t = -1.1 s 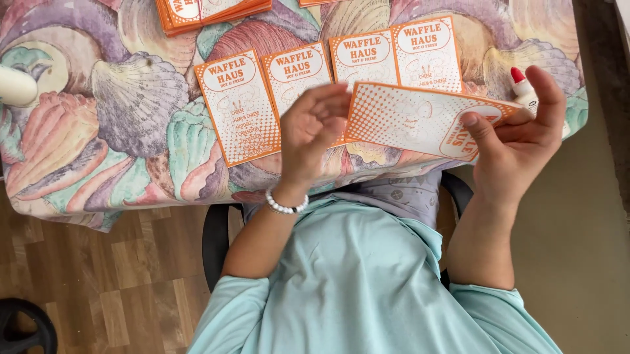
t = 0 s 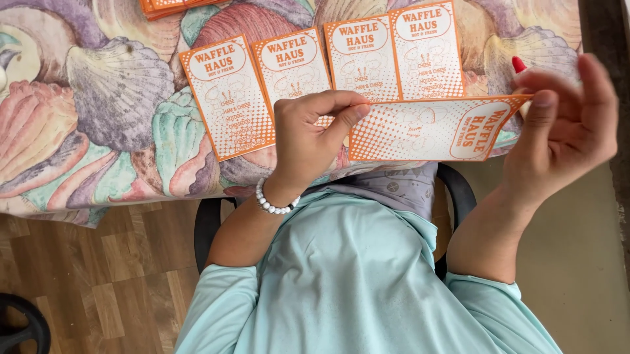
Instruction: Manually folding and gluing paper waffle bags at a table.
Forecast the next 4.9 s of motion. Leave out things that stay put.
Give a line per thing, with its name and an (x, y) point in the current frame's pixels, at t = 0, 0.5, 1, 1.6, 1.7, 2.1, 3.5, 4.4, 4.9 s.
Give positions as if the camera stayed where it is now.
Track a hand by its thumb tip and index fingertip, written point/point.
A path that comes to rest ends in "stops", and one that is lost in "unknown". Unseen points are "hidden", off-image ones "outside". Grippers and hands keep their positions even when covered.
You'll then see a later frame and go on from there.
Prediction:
orange and white paper waffle bag: (431, 129) (397, 143) (387, 128) (396, 135) (395, 137) (396, 143) (360, 126) (387, 145) (385, 132)
left hand: (367, 105)/(364, 103) (381, 118)/(379, 117) (318, 107)/(317, 111) (321, 121)/(318, 121) (323, 122)/(319, 120) (325, 125)/(322, 125) (292, 101)/(290, 106) (360, 120)/(357, 120) (337, 110)/(338, 117)
right hand: (537, 97)/(586, 63) (392, 106)/(403, 115) (607, 97)/(592, 56) (475, 103)/(554, 60) (479, 104)/(563, 61) (485, 103)/(566, 49) (601, 98)/(576, 82) (378, 126)/(386, 121) (452, 123)/(480, 113)

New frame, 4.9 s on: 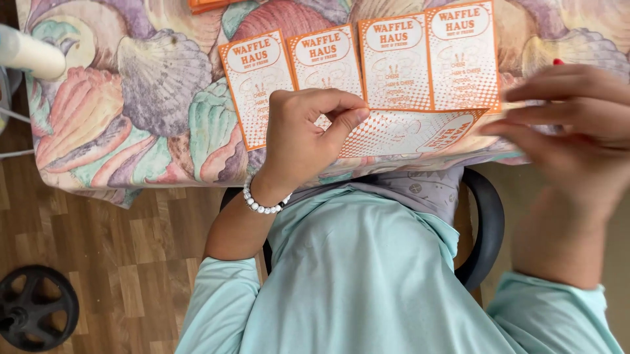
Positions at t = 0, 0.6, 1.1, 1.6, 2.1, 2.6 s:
orange and white paper waffle bag: (409, 132) (404, 135) (409, 152) (406, 132) (403, 142) (403, 131)
left hand: (364, 108)/(364, 115) (368, 112)/(365, 118) (392, 121)/(388, 125) (369, 105)/(367, 110) (382, 110)/(381, 113) (366, 105)/(363, 111)
right hand: (480, 127)/(509, 118) (507, 96)/(510, 97) (399, 127)/(403, 126) (513, 98)/(514, 100) (385, 122)/(390, 116) (541, 88)/(554, 83)

